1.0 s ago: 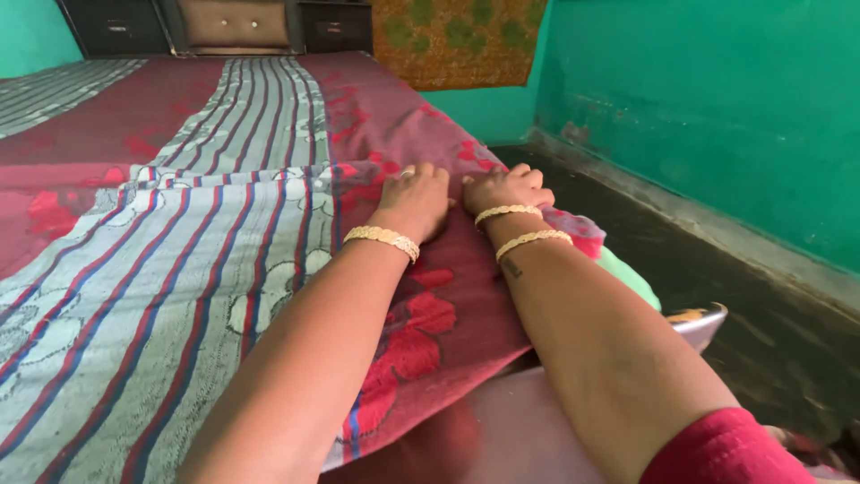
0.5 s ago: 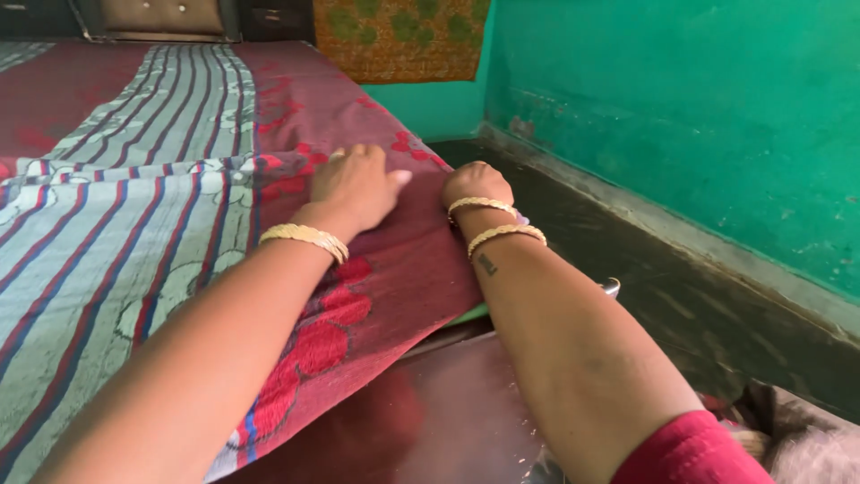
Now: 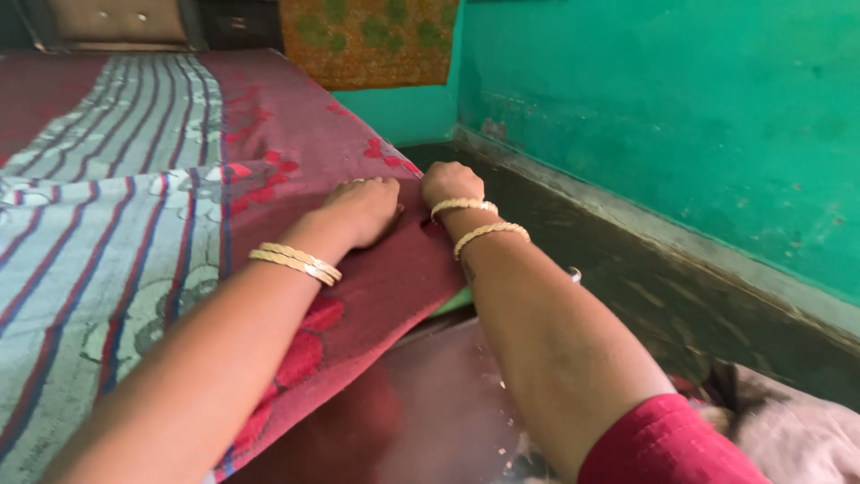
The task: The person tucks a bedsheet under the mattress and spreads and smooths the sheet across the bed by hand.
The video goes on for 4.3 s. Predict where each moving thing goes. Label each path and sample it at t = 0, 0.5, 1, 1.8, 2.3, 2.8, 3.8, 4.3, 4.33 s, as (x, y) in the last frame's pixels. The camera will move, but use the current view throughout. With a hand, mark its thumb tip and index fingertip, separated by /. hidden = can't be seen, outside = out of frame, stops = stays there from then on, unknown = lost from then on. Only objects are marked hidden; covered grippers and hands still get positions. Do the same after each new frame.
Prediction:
maroon striped floral bedsheet: (181, 188) (194, 184) (201, 181) (209, 179) (213, 179) (217, 181) (236, 180) stops
left hand: (402, 209)/(391, 197) (408, 198)/(390, 201) (418, 215)/(396, 215) (433, 208)/(445, 198) (453, 208)/(443, 182) (440, 214)/(447, 204) (460, 238)/(455, 189) (451, 229)/(438, 212) (451, 227)/(442, 213)
right hand: (436, 182)/(439, 186) (457, 191)/(466, 206) (467, 224)/(476, 232) (480, 174)/(469, 177) (478, 162)/(464, 172) (478, 186)/(485, 184) (513, 219)/(520, 209) (462, 205)/(485, 226) (458, 206)/(478, 222)

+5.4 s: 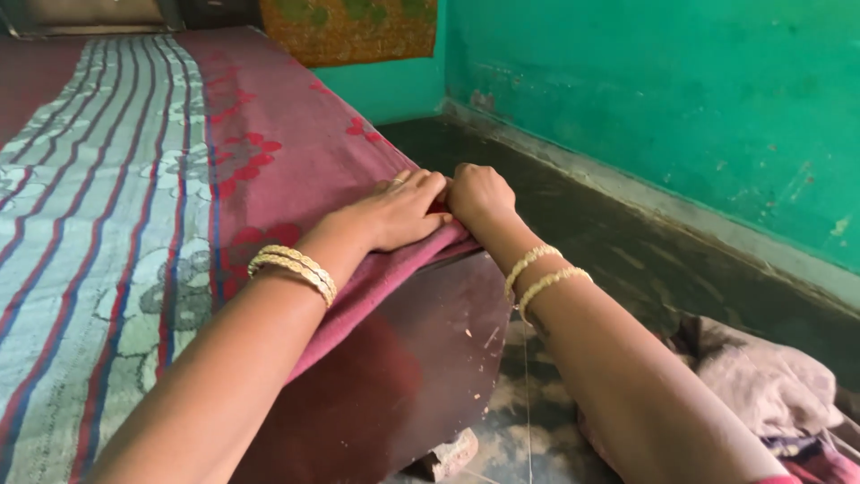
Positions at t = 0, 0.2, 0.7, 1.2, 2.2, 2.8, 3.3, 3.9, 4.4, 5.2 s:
maroon striped floral bedsheet: (181, 175) (170, 182) (162, 179) (176, 170) (118, 183) (119, 190) (57, 202) (32, 211) (37, 212) (48, 207)
left hand: (450, 220)/(444, 195) (451, 229)/(443, 199) (429, 213)/(441, 196) (449, 213)/(449, 218) (375, 242)/(351, 217) (368, 258)/(357, 251) (200, 291)/(173, 248) (33, 311)/(20, 297) outside (27, 300)/(29, 301)
right hand: (448, 183)/(461, 191) (447, 186)/(463, 196) (444, 185)/(462, 203) (468, 212)/(477, 217) (373, 224)/(372, 208) (375, 239)/(375, 232) (176, 283)/(175, 250) (63, 295)/(69, 279) (24, 294)/(49, 278) (20, 287)/(66, 282)

